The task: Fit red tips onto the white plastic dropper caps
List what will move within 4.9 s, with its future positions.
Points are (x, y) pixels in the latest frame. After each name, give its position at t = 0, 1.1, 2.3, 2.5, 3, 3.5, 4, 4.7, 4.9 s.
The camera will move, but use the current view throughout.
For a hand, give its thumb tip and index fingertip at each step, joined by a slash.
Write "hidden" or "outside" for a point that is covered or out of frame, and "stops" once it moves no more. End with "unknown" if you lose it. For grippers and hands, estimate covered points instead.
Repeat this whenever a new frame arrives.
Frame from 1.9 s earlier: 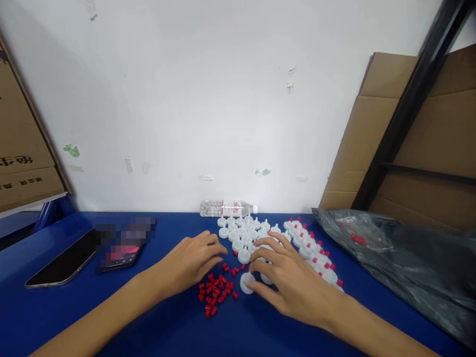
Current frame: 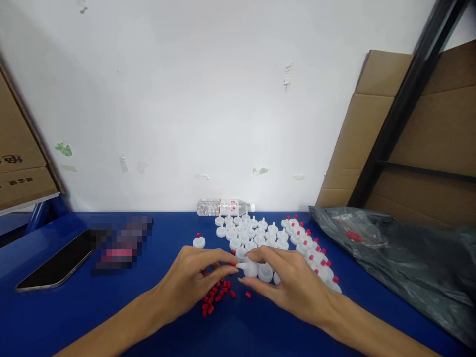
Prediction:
white dropper cap: (250, 268) (234, 250) (214, 252) stops
white dropper cap: hidden (256, 259) (256, 260) (258, 257) (253, 257) (249, 260) (247, 267) hidden hidden
small red tip: (234, 266) (221, 247) hidden hidden hidden hidden (210, 244) stops
left hand: (236, 272)/(240, 266) (227, 247)/(228, 252) (225, 256)/(236, 254) (221, 258)/(223, 261) (229, 258)/(235, 258) (236, 264)/(240, 259) (233, 269)/(231, 285) (195, 243)/(188, 252) (187, 244)/(178, 254)
right hand: (246, 282)/(248, 262) (248, 271)/(244, 245) (251, 270)/(250, 258) (255, 263)/(250, 254) (257, 266)/(247, 231) (256, 275)/(248, 248) (251, 279)/(243, 257) (246, 270)/(234, 254) (247, 274)/(232, 255)

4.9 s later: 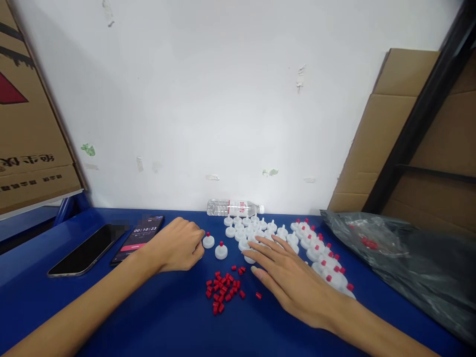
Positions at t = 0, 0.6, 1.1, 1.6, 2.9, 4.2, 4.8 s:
white dropper cap: (250, 257) (253, 261) (261, 261) (262, 257) (260, 263) (234, 251) (209, 257)
small red tip: hidden hidden hidden (236, 257) (246, 261) hidden (207, 248)
left hand: (199, 242)/(190, 251) (236, 263)/(239, 263) (234, 263)/(234, 265) (231, 258)/(235, 261) (243, 263)/(243, 266) (227, 236)/(229, 247) (210, 248)/(200, 256)
right hand: (258, 274)/(243, 255) (259, 270)/(251, 271) (264, 263)/(256, 265) (266, 269)/(250, 252) (270, 273)/(257, 256) (272, 263)/(264, 263) (276, 282)/(272, 267)

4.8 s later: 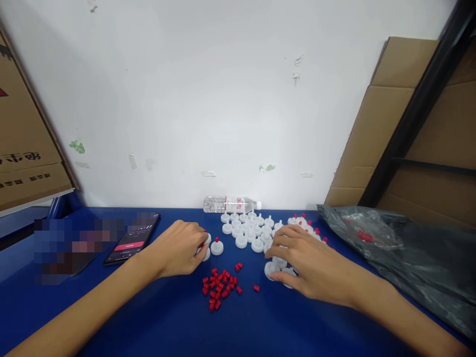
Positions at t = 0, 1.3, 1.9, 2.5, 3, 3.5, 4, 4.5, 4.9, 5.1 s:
white dropper cap: (273, 270) (262, 255) (260, 258) (261, 266) (247, 242) (228, 251) stops
white dropper cap: hidden hidden hidden hidden (291, 277) (289, 275) (268, 275) (267, 272) (263, 270) (261, 268)
small red tip: hidden (241, 263) (245, 258) (245, 264) (235, 240) (222, 246) hidden hidden hidden hidden
left hand: (205, 245)/(195, 253) (236, 258)/(240, 262) (243, 261)/(246, 260) (242, 266)/(246, 275) (232, 241)/(237, 249) (224, 248)/(222, 253) (234, 259)/(239, 260) (238, 268)/(240, 271) (237, 253)/(239, 256) (239, 253)/(248, 247)
right hand: (272, 277)/(267, 262) (260, 268)/(251, 246) (261, 272)/(248, 244) (263, 281)/(248, 249) (275, 253)/(261, 236) (279, 273)/(297, 280) (266, 280)/(272, 277) (269, 277)/(268, 275) (264, 279)/(262, 270) (256, 280)/(257, 263)

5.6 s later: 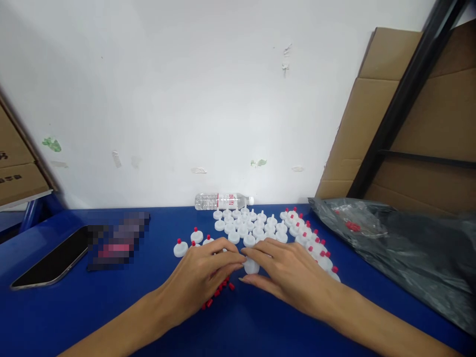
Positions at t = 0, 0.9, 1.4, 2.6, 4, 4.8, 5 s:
white dropper cap: (251, 265) (249, 268) (204, 258) hidden hidden hidden hidden
white dropper cap: hidden hidden hidden (245, 249) (251, 258) (249, 259) (248, 262)
left hand: (238, 264)/(250, 265) (236, 263)/(234, 283) (200, 244)/(188, 258) (212, 253)/(224, 261) (217, 250)/(216, 252) (236, 265)/(235, 260) (235, 265)/(236, 258)
right hand: (245, 280)/(244, 257) (249, 288)/(240, 254) (252, 263)/(238, 238) (248, 268)/(239, 253) (250, 269)/(245, 262) (255, 269)/(263, 281) (252, 278)/(262, 283)

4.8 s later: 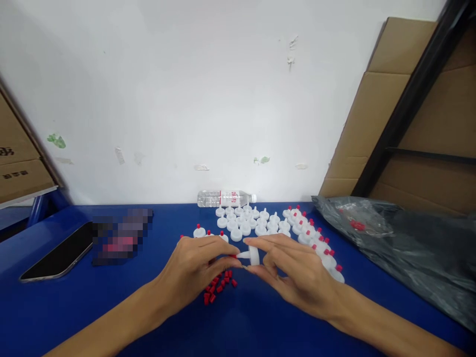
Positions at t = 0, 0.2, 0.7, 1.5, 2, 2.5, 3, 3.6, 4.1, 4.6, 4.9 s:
white dropper cap: (252, 256) (251, 259) (252, 264) (213, 254) (191, 265) (192, 261) hidden hidden hidden hidden hidden
white dropper cap: hidden hidden hidden hidden (260, 244) (260, 244) (261, 247) (266, 251) (262, 254) (254, 252) (251, 258)
small red tip: (235, 256) (235, 257) (236, 262) (208, 244) hidden hidden hidden hidden hidden hidden hidden
small red tip: hidden hidden hidden hidden hidden hidden hidden (212, 256) (218, 240) (230, 246) (237, 256)
left hand: (239, 261)/(238, 257) (237, 262)/(239, 255) (239, 268)/(228, 272) (215, 245)/(213, 253) (207, 240)/(207, 244) (195, 262)/(216, 261) (207, 260)/(215, 264) (207, 257)/(213, 260) (215, 242)/(218, 239) (228, 248)/(232, 248) (234, 259)/(236, 262)
right hand: (258, 266)/(266, 278) (255, 275)/(265, 280) (254, 279)/(262, 284) (256, 245)/(257, 246) (257, 245)/(260, 246) (255, 247)/(253, 246) (256, 248)/(254, 248) (261, 242)/(260, 250) (253, 253)/(256, 250) (252, 263)/(241, 240) (251, 269)/(241, 243)

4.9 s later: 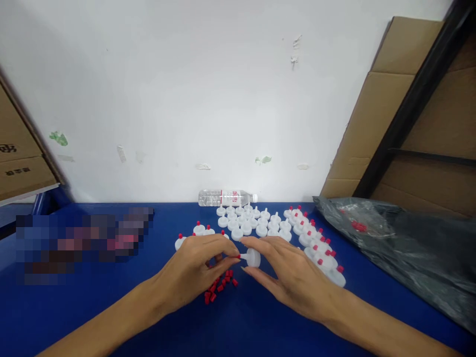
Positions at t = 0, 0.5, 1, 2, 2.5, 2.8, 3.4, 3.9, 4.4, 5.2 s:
white dropper cap: (252, 258) (254, 265) (247, 256) hidden hidden hidden hidden hidden hidden (214, 250)
white dropper cap: hidden hidden hidden (270, 255) (267, 257) (267, 260) (255, 253) (253, 258) (252, 267) (189, 215)
small red tip: (239, 256) (239, 261) (237, 248) hidden hidden hidden hidden hidden hidden (214, 241)
small red tip: hidden hidden hidden hidden hidden hidden hidden (239, 256) (239, 259) (181, 209)
left hand: (235, 259)/(238, 262) (234, 262)/(234, 272) (236, 251)/(242, 250) (221, 257)/(218, 264) (219, 261)/(220, 265) (222, 249)/(223, 254) (230, 253)/(238, 251) (240, 260)/(244, 257) (236, 259)/(235, 276) (186, 211)/(179, 216)
right hand: (252, 269)/(243, 243) (253, 273)/(246, 263) (253, 270)/(248, 251) (263, 256)/(274, 253) (263, 259)/(272, 254) (261, 263)/(268, 255) (259, 261)/(245, 241) (251, 268)/(243, 248) (253, 276)/(244, 263) (271, 237)/(280, 243)

